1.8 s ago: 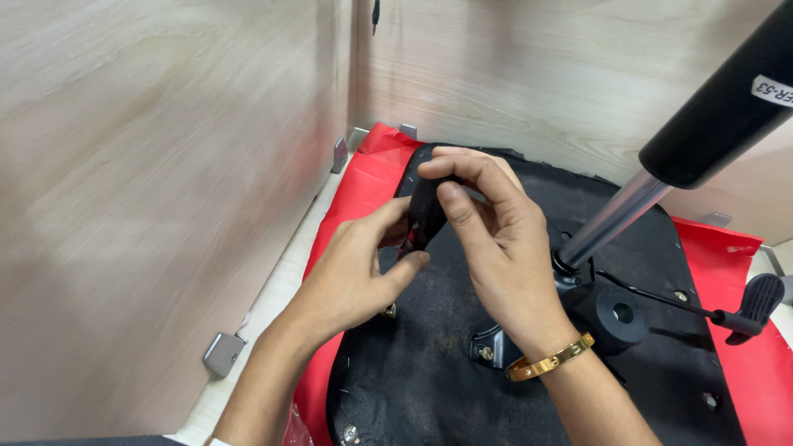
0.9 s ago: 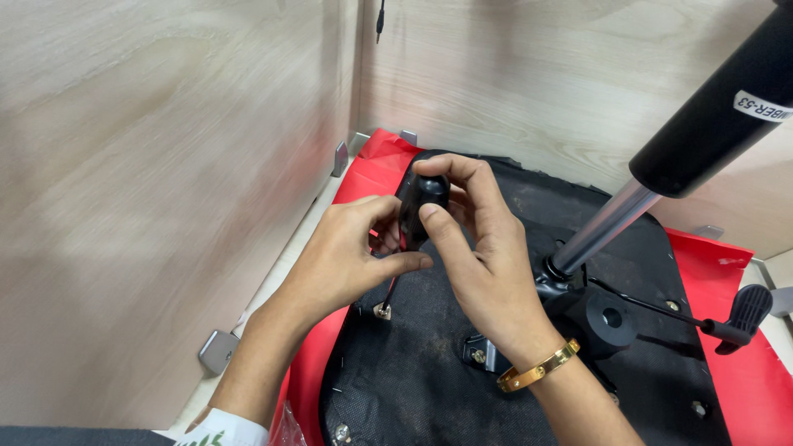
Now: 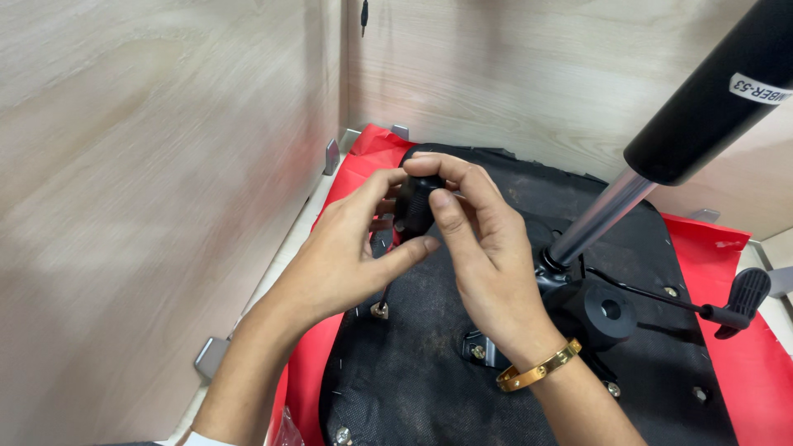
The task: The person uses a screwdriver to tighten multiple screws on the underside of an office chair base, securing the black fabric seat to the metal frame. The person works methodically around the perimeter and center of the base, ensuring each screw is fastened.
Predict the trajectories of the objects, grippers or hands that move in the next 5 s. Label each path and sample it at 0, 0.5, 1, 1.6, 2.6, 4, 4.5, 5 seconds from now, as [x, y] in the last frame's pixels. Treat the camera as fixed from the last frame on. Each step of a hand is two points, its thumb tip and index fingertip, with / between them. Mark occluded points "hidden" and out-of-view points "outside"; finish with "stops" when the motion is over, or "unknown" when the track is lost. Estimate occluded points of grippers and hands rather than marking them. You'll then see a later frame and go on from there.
black and red screwdriver: [410, 223] [401, 225] [414, 221] [417, 223] [408, 235] [404, 239] [412, 225] [419, 231]
left hand: [437, 244]/[417, 173] [428, 245]/[407, 187] [434, 252]/[409, 189] [420, 267]/[409, 218] [422, 281]/[407, 236] [423, 284]/[384, 250] [419, 274]/[404, 241] [432, 274]/[410, 239]
right hand: [435, 193]/[414, 169] [408, 209]/[417, 193] [419, 206]/[423, 168] [430, 206]/[441, 185] [406, 204]/[422, 172] [405, 212]/[421, 178] [438, 204]/[425, 180] [430, 201]/[433, 180]

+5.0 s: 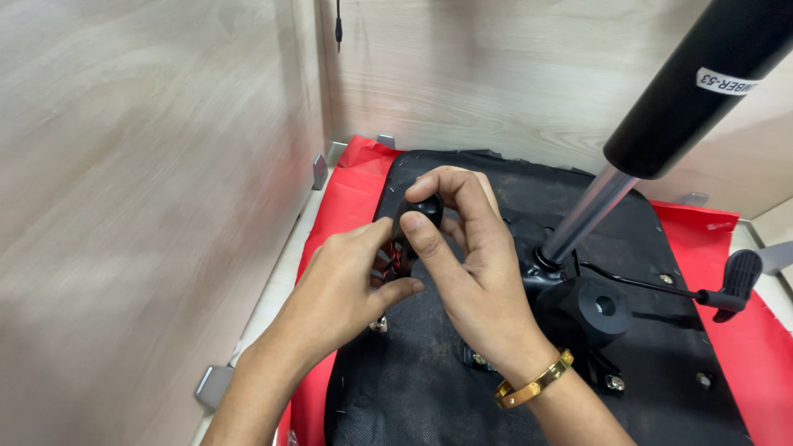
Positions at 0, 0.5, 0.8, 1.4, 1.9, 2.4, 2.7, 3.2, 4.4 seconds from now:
black and red screwdriver: [404, 248] [393, 238] [396, 237] [392, 236] [384, 241] [370, 228] [374, 235] [354, 224] [286, 230]
small metal screw: [378, 323] [378, 323] [378, 323] [378, 323] [378, 323] [378, 323] [378, 323] [382, 301] [381, 314]
left hand: [421, 288]/[396, 255] [407, 289]/[392, 264] [398, 286]/[388, 254] [411, 286]/[388, 250] [418, 270]/[389, 203] [377, 242]/[376, 197] [405, 243]/[352, 196] [406, 213]/[347, 212] [327, 207]/[280, 221]
right hand: [411, 218]/[413, 196] [403, 216]/[403, 187] [417, 206]/[401, 173] [406, 202]/[389, 173] [406, 233]/[407, 164] [392, 357]/[395, 307] [387, 365]/[389, 315] [384, 366]/[390, 316] [384, 320]/[379, 314]

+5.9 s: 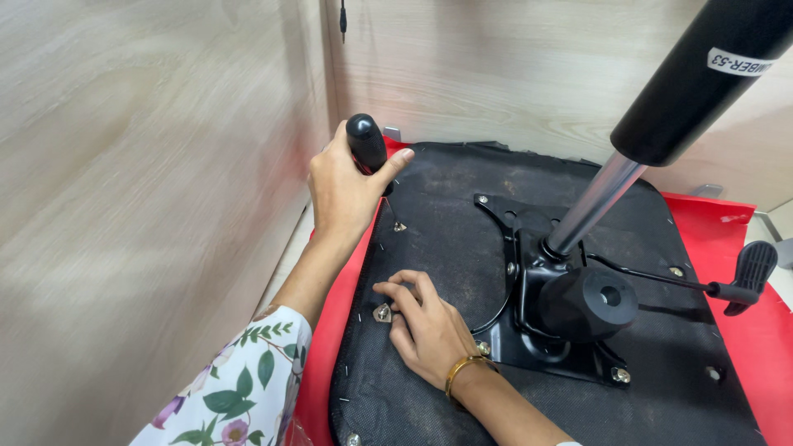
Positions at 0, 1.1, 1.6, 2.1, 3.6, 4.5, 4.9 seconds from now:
black and red screwdriver: [374, 164] [390, 150] [402, 154] [417, 150] [428, 173] [421, 174] [426, 164]
left hand: [411, 153]/[371, 148] [414, 132]/[362, 86] [430, 149]/[399, 104] [437, 157]/[405, 109] [406, 224]/[403, 224] stops
right hand: [400, 318]/[381, 289] [398, 317]/[386, 292] [399, 314]/[388, 288] [418, 215]/[458, 152] [440, 149]/[429, 129] [433, 146]/[430, 140] [442, 151]/[440, 122]

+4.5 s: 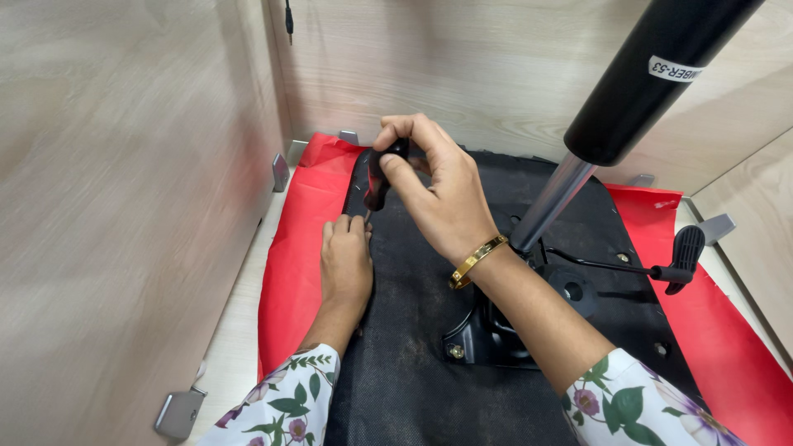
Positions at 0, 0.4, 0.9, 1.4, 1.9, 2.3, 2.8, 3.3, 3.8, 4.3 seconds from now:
right hand: [389, 157]/[385, 150] [398, 161]/[394, 131] [391, 154]/[380, 140] [377, 176]/[396, 152] [391, 163]/[384, 130] [386, 160]/[390, 144] [388, 158]/[381, 139] [374, 174]/[392, 148] [388, 168]/[378, 134] [387, 170]/[372, 136]

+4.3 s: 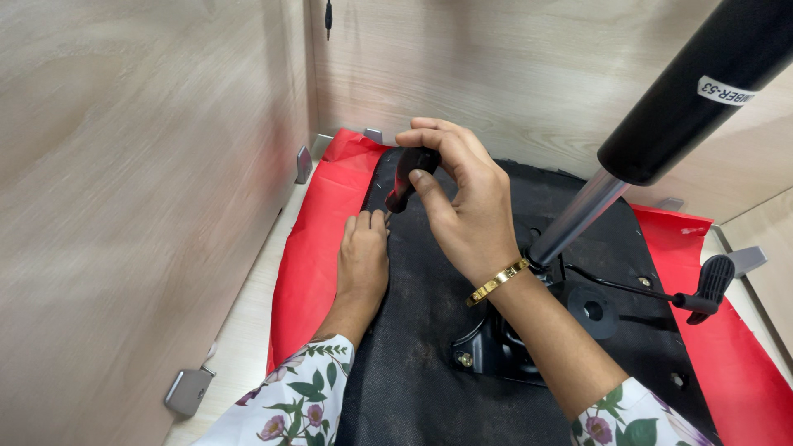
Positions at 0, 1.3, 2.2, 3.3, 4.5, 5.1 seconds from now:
black and red screwdriver: [404, 186] [402, 177] [404, 182] [406, 174] [511, 181] [511, 190]
left hand: [386, 227]/[383, 223] [373, 237]/[375, 207] [379, 237]/[385, 215] [376, 239]/[382, 213] [381, 235]/[381, 230] [383, 230]/[368, 234]
right hand: [417, 173]/[406, 138] [424, 150]/[412, 132] [398, 166]/[403, 139] [430, 156]/[414, 122] [514, 181]/[538, 129] [516, 191]/[535, 139]

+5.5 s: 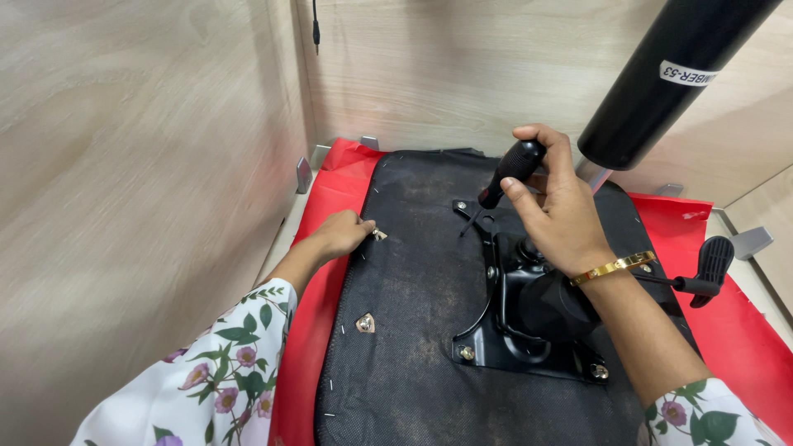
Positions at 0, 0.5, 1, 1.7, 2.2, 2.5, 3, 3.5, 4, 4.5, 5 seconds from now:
black and red screwdriver: [503, 182] [504, 182] [499, 178] [458, 130] [467, 132] [468, 132] [471, 133] [465, 135] [471, 136] [471, 120] [469, 114]
left hand: [374, 222]/[357, 242] [360, 224]/[350, 230] [497, 184]/[505, 113] [465, 118]/[460, 55] [473, 127]/[473, 69] [476, 125]/[478, 67] [481, 127]/[485, 67] [471, 127]/[470, 69] [481, 129]/[480, 70] [486, 124]/[459, 69] [478, 109]/[466, 73]
right hand: [506, 184]/[523, 133] [506, 184]/[523, 134] [519, 180]/[526, 111] [532, 184]/[554, 117] [529, 183]/[551, 117] [529, 184]/[550, 119] [530, 183]/[548, 117] [530, 182]/[548, 120] stops

